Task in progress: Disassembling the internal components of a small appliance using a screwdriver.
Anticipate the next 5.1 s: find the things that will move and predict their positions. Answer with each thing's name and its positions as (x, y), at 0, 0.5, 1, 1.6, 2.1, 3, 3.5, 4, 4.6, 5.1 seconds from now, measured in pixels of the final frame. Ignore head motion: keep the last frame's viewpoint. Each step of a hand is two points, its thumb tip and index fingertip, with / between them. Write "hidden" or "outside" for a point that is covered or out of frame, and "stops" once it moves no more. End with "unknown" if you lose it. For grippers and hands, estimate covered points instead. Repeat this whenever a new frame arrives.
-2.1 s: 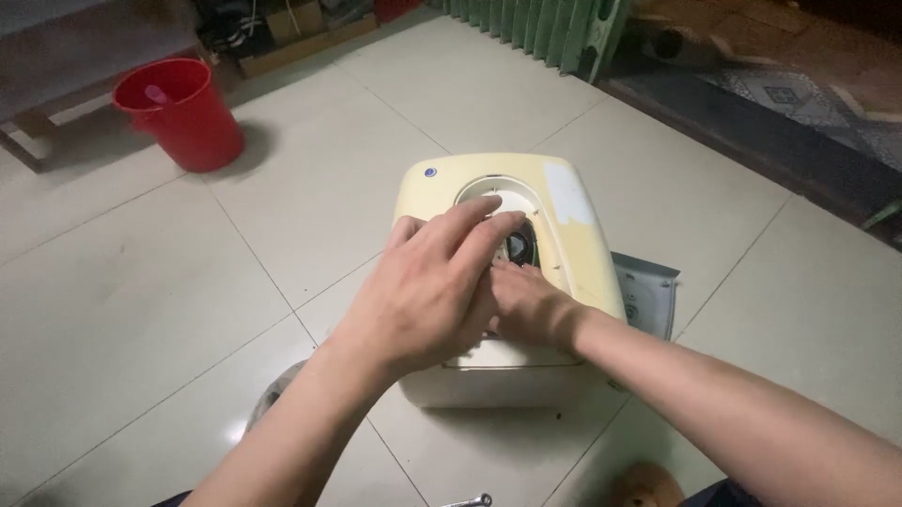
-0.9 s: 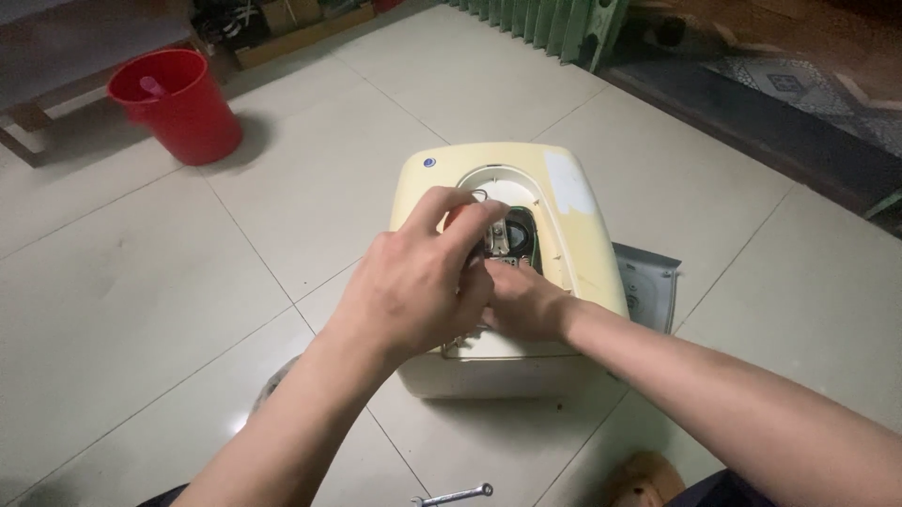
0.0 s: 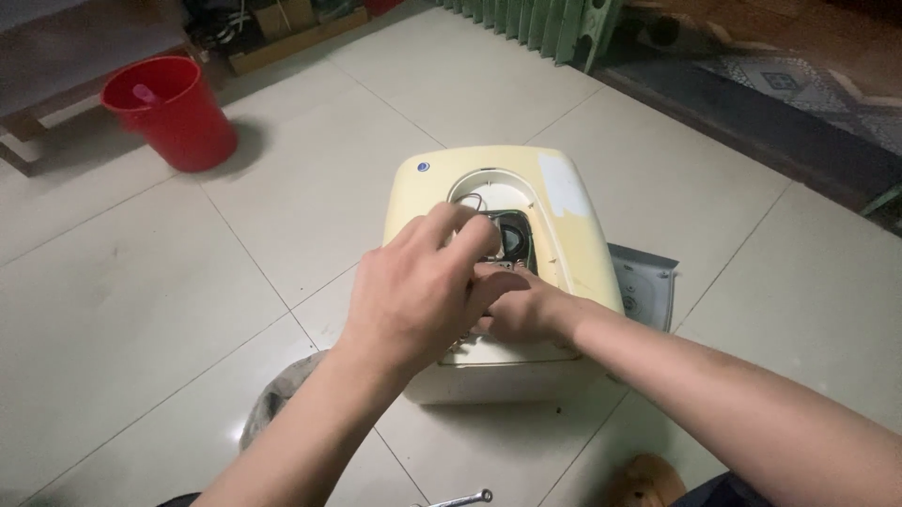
orange and dark blue screwdriver: (464, 268) (455, 276) (460, 281) (465, 265) (470, 261) (480, 255) (474, 249) (472, 250) (449, 232) (465, 261)
left hand: (510, 274)/(481, 248) (463, 299)/(468, 241) (464, 306)/(466, 266) (505, 274)/(463, 242) (483, 285)/(519, 222) (456, 262)/(498, 188) (457, 262)/(493, 194) (454, 272)/(488, 201) (455, 274)/(478, 210) (500, 269)/(452, 233)
right hand: (469, 322)/(458, 301) (465, 315)/(465, 311) (471, 319)/(463, 302) (498, 287)/(480, 259) (492, 295)/(484, 270) (559, 290)/(547, 252) (521, 278)/(510, 269) (520, 268)/(515, 268) (514, 262)/(503, 258) (486, 306)/(478, 294)

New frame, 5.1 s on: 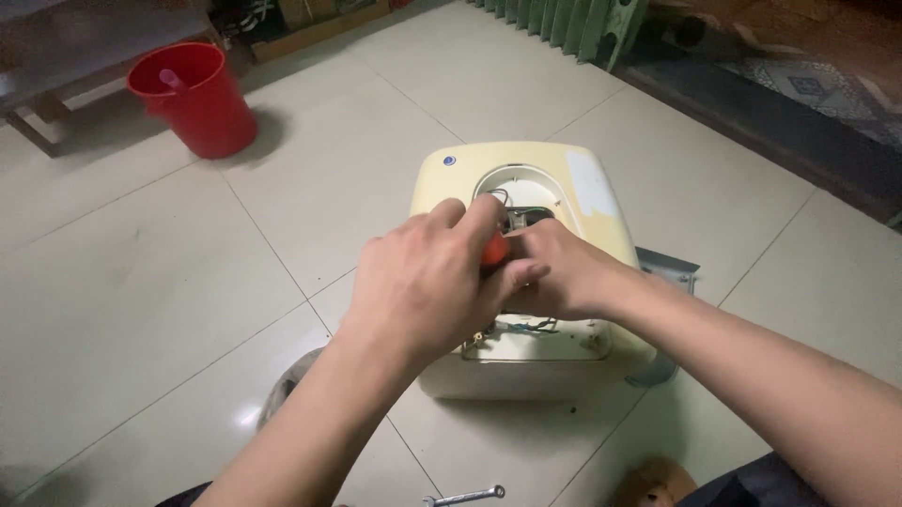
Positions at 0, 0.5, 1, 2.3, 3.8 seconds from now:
orange and dark blue screwdriver: (493, 253) (485, 237) (477, 230) hidden hidden
left hand: (529, 263)/(481, 225) (516, 276)/(537, 222) (487, 286)/(522, 230) (522, 285)/(561, 220) (522, 270)/(543, 207)
right hand: (509, 300)/(501, 288) (503, 311)/(503, 309) (494, 285)/(485, 272) (506, 313)/(505, 280) (512, 313)/(518, 300)

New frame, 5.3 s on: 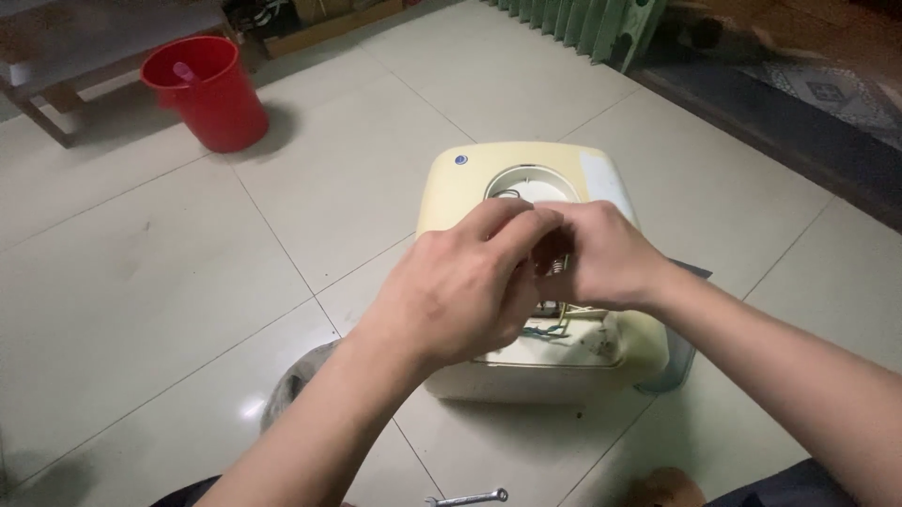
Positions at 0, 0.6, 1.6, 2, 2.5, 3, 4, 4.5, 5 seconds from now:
orange and dark blue screwdriver: hidden hidden hidden (526, 253) (526, 256) (527, 245) (518, 229) (517, 234) hidden
left hand: (526, 271)/(550, 220) (545, 272)/(563, 238) (525, 269)/(555, 218) (536, 263)/(551, 211) (525, 284)/(548, 213) (531, 270)/(540, 203) (510, 280)/(571, 209) (518, 288)/(557, 208) (518, 276)/(569, 206)
right hand: (535, 294)/(518, 255) (519, 306)/(497, 225) (518, 300)/(498, 186) (514, 298)/(502, 183) (523, 299)/(503, 180) (524, 296)/(504, 180) (519, 321)/(508, 324) (518, 319)/(510, 324) (509, 320)/(506, 306)

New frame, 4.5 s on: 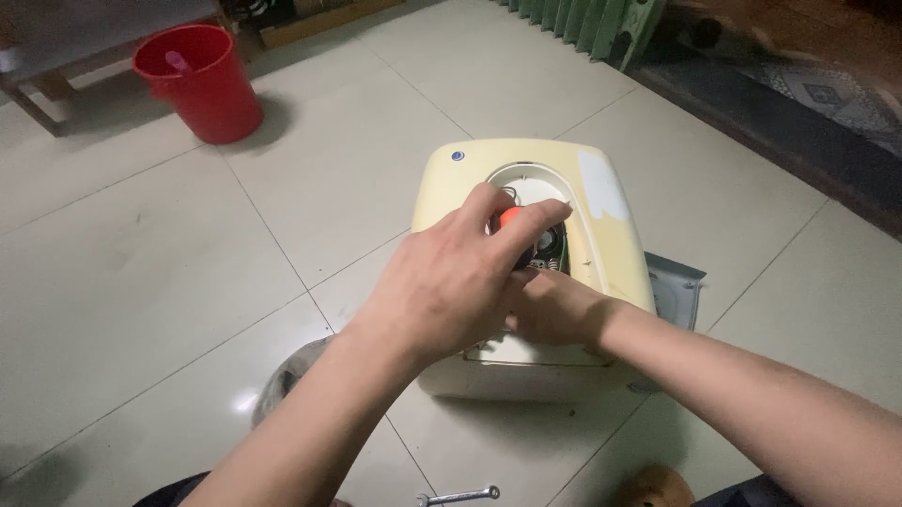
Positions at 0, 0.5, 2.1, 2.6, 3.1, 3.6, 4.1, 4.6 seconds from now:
orange and dark blue screwdriver: (514, 230) hidden (527, 244) (535, 249) (534, 252) (534, 261) hidden hidden
left hand: (515, 284)/(556, 204) (515, 272)/(567, 202) (530, 256)/(539, 180) (528, 257)/(549, 189) (535, 268)/(551, 198) (548, 281)/(559, 221) (537, 295)/(575, 267) (526, 288)/(546, 277)
right hand: (514, 315)/(506, 320) (505, 316)/(502, 302) (527, 279)/(521, 257) (524, 283)/(517, 261) (522, 288)/(516, 267) (522, 294)/(515, 274) (526, 301)/(519, 282) (535, 310)/(528, 292)

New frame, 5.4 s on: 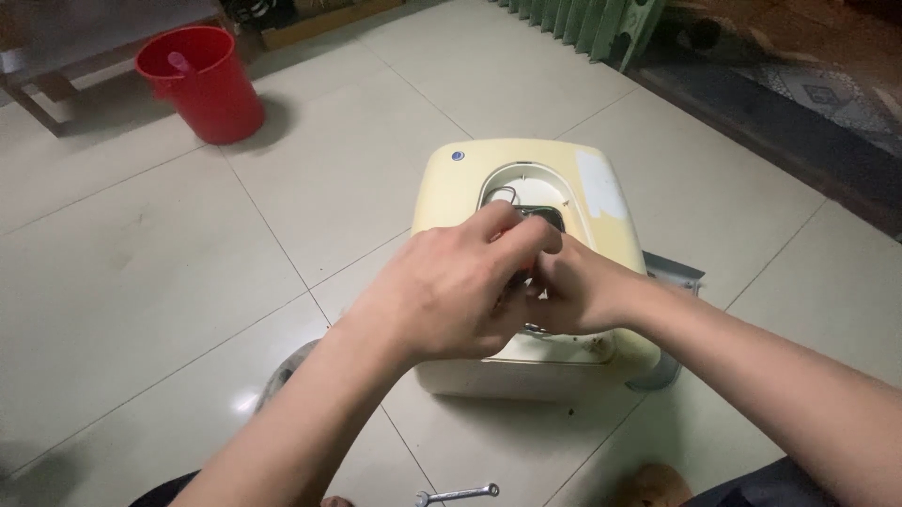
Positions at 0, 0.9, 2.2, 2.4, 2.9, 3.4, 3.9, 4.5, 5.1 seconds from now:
orange and dark blue screwdriver: (523, 276) (524, 255) (535, 255) (530, 252) stops
left hand: (510, 296)/(531, 256) (527, 275)/(535, 213) (539, 261)/(543, 226) (539, 256)/(539, 222) (544, 262)/(538, 218) (542, 264)/(537, 214) (540, 270)/(536, 216) (523, 271)/(535, 207) (524, 273)/(532, 199)
right hand: (534, 313)/(528, 297) (520, 306)/(513, 267) (518, 300)/(513, 270) (516, 302)/(512, 265) (519, 294)/(518, 259) (522, 287)/(506, 223) (518, 299)/(503, 229) (517, 303)/(520, 260) (518, 301)/(516, 251)

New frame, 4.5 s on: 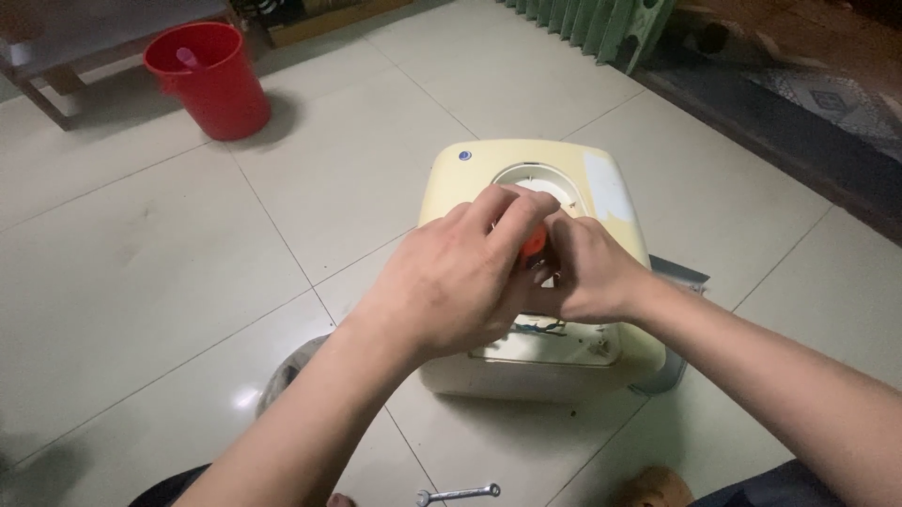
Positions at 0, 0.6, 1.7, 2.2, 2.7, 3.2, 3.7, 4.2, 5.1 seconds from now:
orange and dark blue screwdriver: (531, 246) (530, 246) (441, 186) (490, 221) (523, 242) (549, 247) (543, 221) (535, 240) (523, 238)
left hand: (527, 271)/(540, 207) (528, 273)/(537, 198) (433, 157)/(395, 76) (494, 238)/(497, 153) (525, 270)/(537, 191) (541, 278)/(556, 207) (557, 293)/(576, 218) (530, 274)/(558, 204) (525, 253)/(544, 202)
right hand: (521, 303)/(524, 260) (521, 301)/(520, 251) (532, 310)/(527, 312) (509, 324)/(502, 324) (504, 313)/(504, 316) (508, 314)/(501, 310) (506, 314)/(497, 309) (507, 313)/(497, 310) (515, 323)/(503, 317)

